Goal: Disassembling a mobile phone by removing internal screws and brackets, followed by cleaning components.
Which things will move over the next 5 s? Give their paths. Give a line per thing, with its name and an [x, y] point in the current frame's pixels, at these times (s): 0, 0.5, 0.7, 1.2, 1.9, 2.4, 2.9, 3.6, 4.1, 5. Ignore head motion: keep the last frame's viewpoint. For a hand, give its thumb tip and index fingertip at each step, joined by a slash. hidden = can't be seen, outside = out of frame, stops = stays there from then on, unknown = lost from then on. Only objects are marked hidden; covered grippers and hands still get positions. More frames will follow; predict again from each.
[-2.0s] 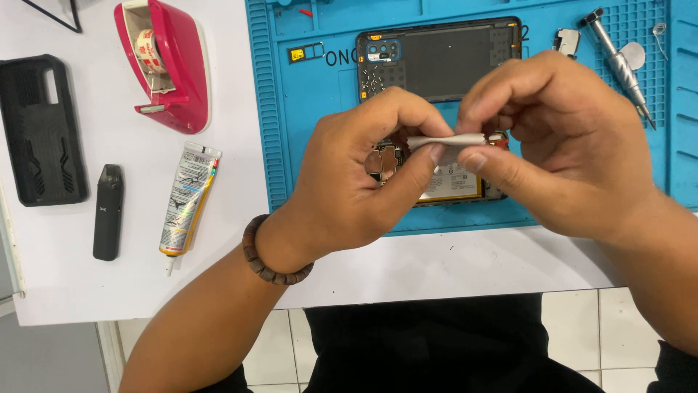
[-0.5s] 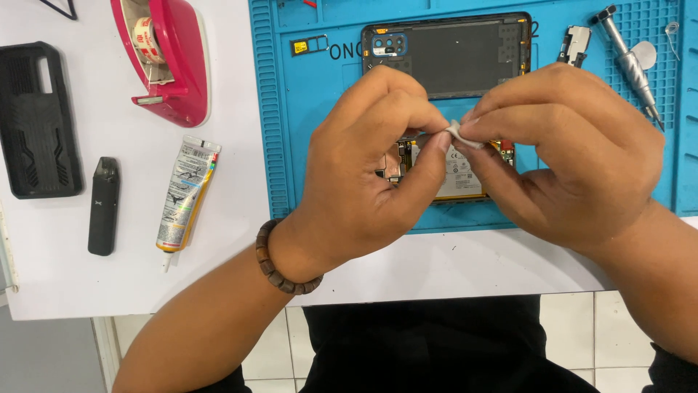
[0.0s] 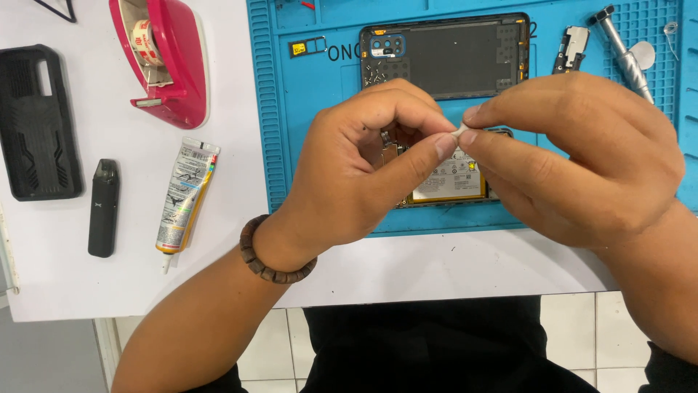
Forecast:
small folded white tissue: [460, 132] [467, 133] [465, 141] [465, 138] [460, 135] [465, 135] [397, 188] hidden hidden hidden
left hand: [448, 142]/[449, 143] [445, 135]/[449, 130] [452, 141]/[452, 146] [443, 139]/[445, 140] [450, 140]/[453, 145] [439, 141]/[442, 145] [327, 131]/[309, 126] [340, 151]/[319, 171] [328, 154]/[325, 180] [344, 153]/[330, 171]
right hand: [496, 132]/[464, 139] [468, 124]/[483, 124] [480, 133]/[477, 137] [469, 153]/[471, 111] [482, 131]/[475, 144] [456, 144]/[473, 120] [406, 178]/[403, 185] [369, 188]/[367, 188] [380, 190]/[365, 193] [375, 194]/[361, 193]

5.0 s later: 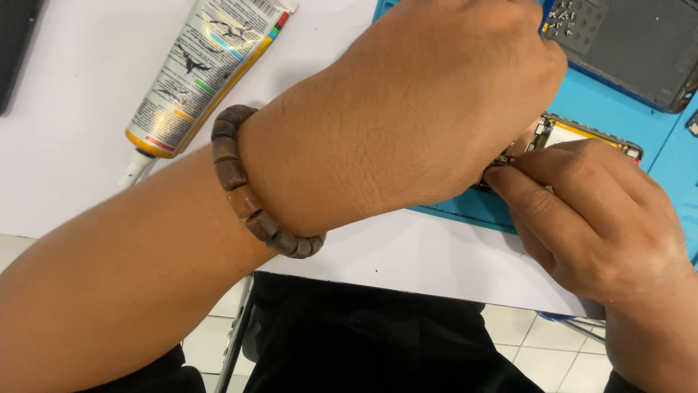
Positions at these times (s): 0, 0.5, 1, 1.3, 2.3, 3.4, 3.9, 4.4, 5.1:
left hand: [495, 102]/[476, 120] [536, 102]/[487, 110] [539, 108]/[490, 107] [521, 108]/[490, 107] [523, 108]/[492, 104] [498, 99]/[484, 111] [483, 125]/[487, 108] [473, 96]/[482, 109] [486, 142]/[486, 108]
right hand: [520, 175]/[495, 165] [528, 181]/[503, 169] [527, 179]/[505, 164] [554, 169]/[537, 170] [545, 178]/[515, 165] [533, 170]/[530, 172] [527, 185]/[515, 174] [533, 182]/[538, 178] [534, 171]/[534, 172]

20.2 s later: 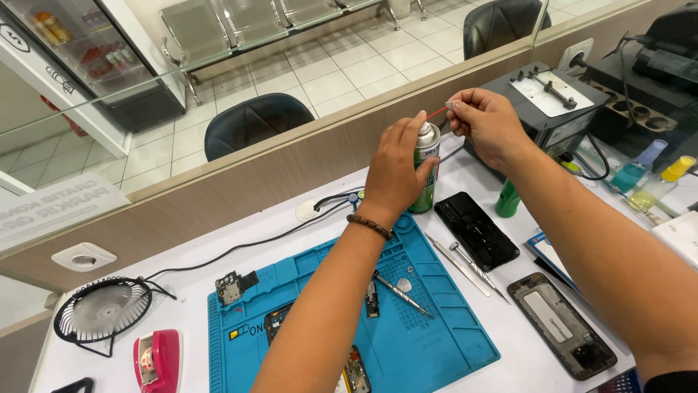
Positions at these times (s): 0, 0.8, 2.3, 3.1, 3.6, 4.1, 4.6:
small folded white tissue: [452, 105] [456, 151] [251, 344] [251, 341] [263, 314] [265, 317] [268, 319]
left hand: [437, 159]/[423, 115] [396, 190]/[374, 152] [229, 355]/[233, 353] [231, 350]/[233, 346] [270, 350]/[238, 333] stops
right hand: [453, 103]/[451, 105] [456, 149]/[456, 150] [261, 351]/[258, 342] [262, 343]/[259, 332] [272, 309]/[265, 313] stops

